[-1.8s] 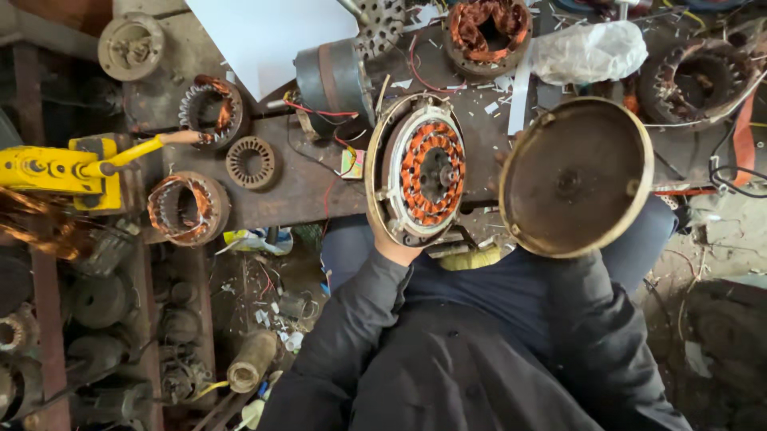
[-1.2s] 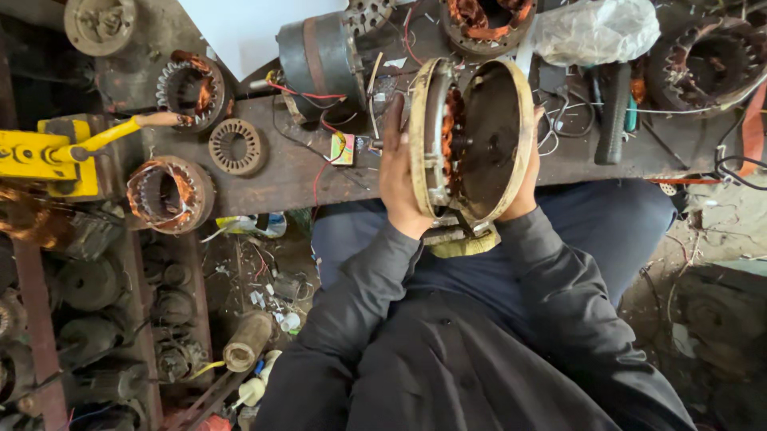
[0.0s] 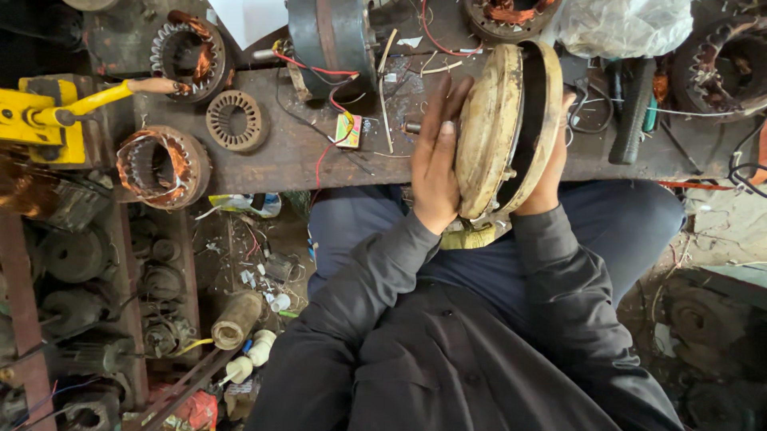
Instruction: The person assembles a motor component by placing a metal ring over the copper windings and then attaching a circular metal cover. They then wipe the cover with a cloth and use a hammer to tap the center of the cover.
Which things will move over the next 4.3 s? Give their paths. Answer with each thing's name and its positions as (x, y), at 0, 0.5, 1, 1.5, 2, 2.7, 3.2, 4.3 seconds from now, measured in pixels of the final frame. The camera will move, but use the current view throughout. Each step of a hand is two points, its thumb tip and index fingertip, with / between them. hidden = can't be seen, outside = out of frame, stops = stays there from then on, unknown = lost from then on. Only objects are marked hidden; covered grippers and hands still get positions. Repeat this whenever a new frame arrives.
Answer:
cream motor housing half with copper windings and shaft: (489, 132) (495, 130) (497, 134) (509, 143) (532, 138) (539, 141) (524, 136) (496, 131)
round cream metal cover with dark interior: (535, 129) (544, 135) (546, 139) (560, 149) (592, 150) (598, 152) (579, 150) (549, 148)
left hand: (449, 125)/(444, 78) (454, 123)/(449, 73) (456, 126)/(453, 78) (467, 133)/(468, 86) (482, 131)/(485, 89) (488, 136)/(494, 95) (474, 128)/(477, 89) (453, 121)/(451, 86)
right hand: (575, 97)/(521, 67) (565, 114)/(515, 83) (578, 115)/(525, 83) (570, 124)/(517, 93) (576, 136)/(524, 104) (578, 131)/(526, 101) (569, 130)/(518, 102) (540, 118)/(487, 98)

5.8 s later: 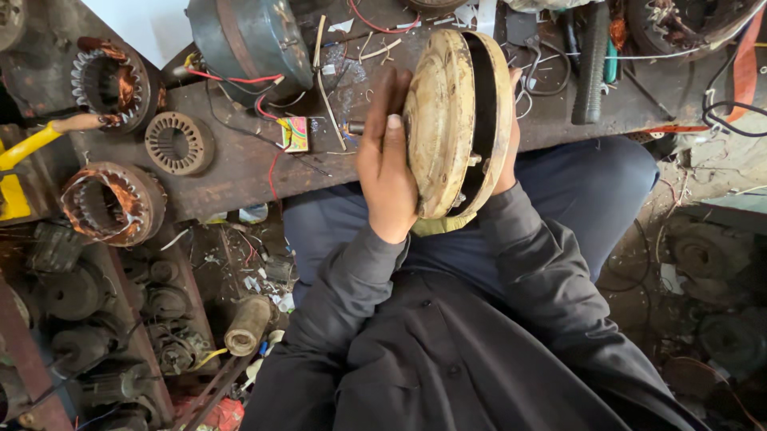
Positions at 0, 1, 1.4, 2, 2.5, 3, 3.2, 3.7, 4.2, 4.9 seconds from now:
cream motor housing half with copper windings and shaft: (440, 125) (448, 126) (453, 127) (461, 123) (485, 128) (453, 184) (435, 178) (381, 178) (383, 223) (407, 183)
round cream metal cover with dark interior: (494, 125) (500, 128) (513, 126) (538, 119) (561, 144) (535, 179) (495, 156) (379, 90) (379, 142) (406, 105)
left hand: (395, 117)/(387, 73) (400, 121)/(394, 78) (403, 121)/(397, 81) (411, 119)/(407, 81) (464, 157)/(466, 122) (373, 157)/(405, 145) (352, 182)/(386, 163) (305, 225)/(326, 176) (296, 223)/(320, 184) (336, 158)/(348, 148)
right hand: (513, 81)/(457, 63) (524, 85)/(464, 62) (501, 92)/(450, 71) (481, 103)/(451, 79) (483, 118)/(459, 91) (476, 147)/(433, 127) (484, 130)/(433, 117) (471, 168)/(443, 133) (459, 192)/(432, 159) (471, 147)/(450, 134)

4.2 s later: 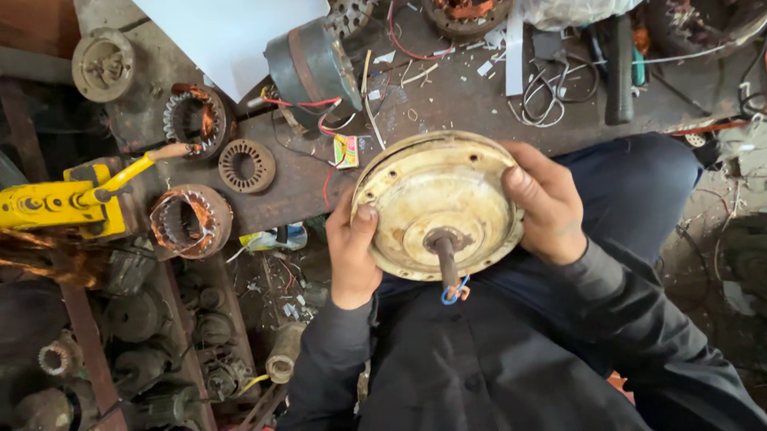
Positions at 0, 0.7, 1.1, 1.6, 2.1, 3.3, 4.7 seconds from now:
cream motor housing half with copper windings and shaft: (441, 210) (456, 182) (467, 153) (469, 149) (467, 138) (454, 135) (446, 130)
round cream metal cover with dark interior: (437, 136) (456, 110) hidden hidden hidden hidden (485, 77)
left hand: (364, 210)/(380, 181) (393, 159)/(400, 154) (423, 112)/(406, 136) (416, 103)/(404, 131) (411, 107)/(402, 141) (500, 116)/(490, 123) (393, 60)/(397, 75)
right hand: (514, 173)/(484, 152) (518, 142)/(496, 134) (520, 102)/(530, 124) (510, 88)/(528, 120) (508, 84)/(523, 113) (507, 90)/(520, 119) (501, 121)/(539, 79)

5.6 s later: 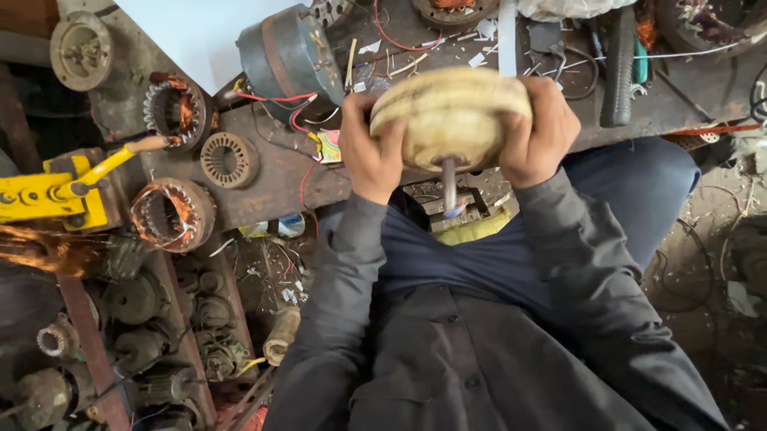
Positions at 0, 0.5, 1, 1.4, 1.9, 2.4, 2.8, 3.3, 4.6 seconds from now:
cream motor housing half with copper windings and shaft: (451, 126) (437, 126) (432, 129) (436, 124) stops
white plastic bag of parts: (570, 8) (570, 8) outside outside (590, 21) (578, 29) (596, 26) (579, 19) (569, 14)
left hand: (404, 113)/(376, 103) (392, 75)/(374, 97) (386, 111)/(365, 99) (547, 139)/(535, 90) (569, 66)/(553, 22) (561, 19)/(541, 6) (614, 36)/(614, 16) (561, 16)/outside outside
right hand: (512, 109)/(514, 90) (496, 71)/(505, 86) outside outside outside (603, 62)/(633, 21) (622, 38)/(639, 15) outside outside

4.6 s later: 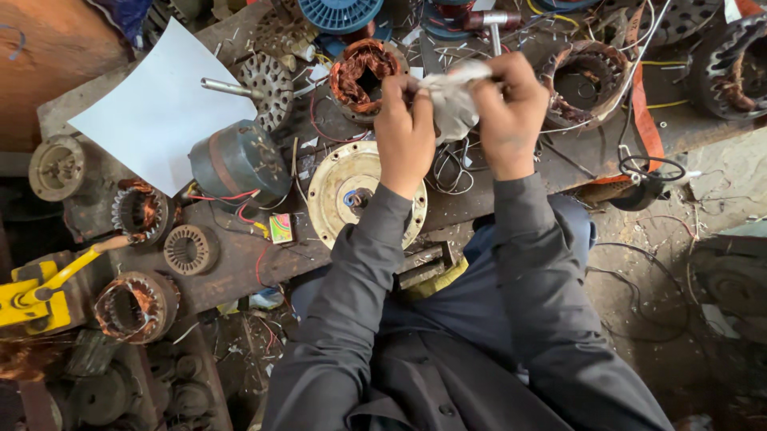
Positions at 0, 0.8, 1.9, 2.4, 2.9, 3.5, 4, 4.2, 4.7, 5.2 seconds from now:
white plastic bag of parts: (452, 103) (457, 94) (468, 117) (471, 103) (492, 65) (494, 110) (469, 136) (467, 134) (447, 141) (468, 140)
left hand: (415, 90)/(409, 85) (412, 98)/(414, 80) (425, 96)/(427, 90) (461, 107)/(422, 59) (433, 64)/(427, 46) (424, 174)/(422, 160) (409, 202)/(404, 187) (405, 204)/(398, 192) (388, 212)/(383, 206) (347, 225)/(329, 204)
right hand: (482, 75)/(483, 70) (512, 59)/(522, 40) (520, 39)/(517, 43) (502, 62)/(499, 66) (609, 46)/(579, 50) (540, 137)/(539, 125) (477, 168)/(484, 140) (451, 159)/(444, 147) (450, 127)/(451, 119) (445, 139)/(444, 129)

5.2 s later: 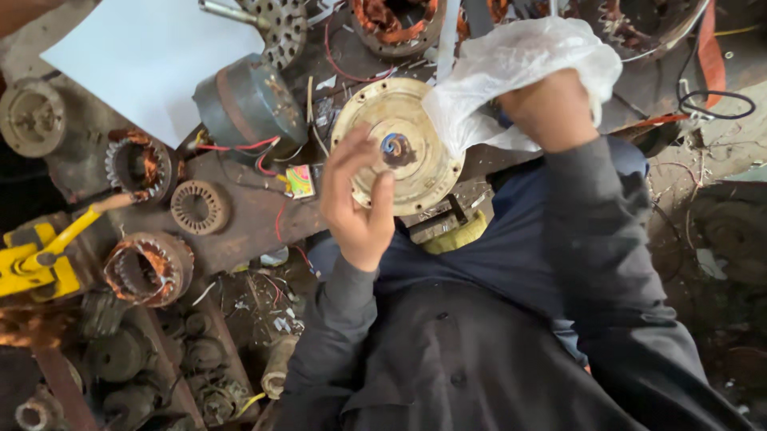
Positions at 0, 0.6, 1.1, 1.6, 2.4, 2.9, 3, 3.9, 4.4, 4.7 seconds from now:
left hand: (401, 172)/(381, 147) (421, 135)/(420, 103) (420, 153)/(434, 121) (420, 153)/(435, 119) (419, 154)/(434, 120) (423, 153)/(433, 120) stops
right hand: (495, 77)/(495, 64) (516, 186)/(517, 174) (471, 149)/(479, 141) (463, 160)/(455, 148) (470, 162)/(465, 146) (464, 157)/(481, 152) (459, 156)/(476, 152) (448, 160)/(467, 160) (451, 159)/(475, 158) (453, 158)/(471, 154)

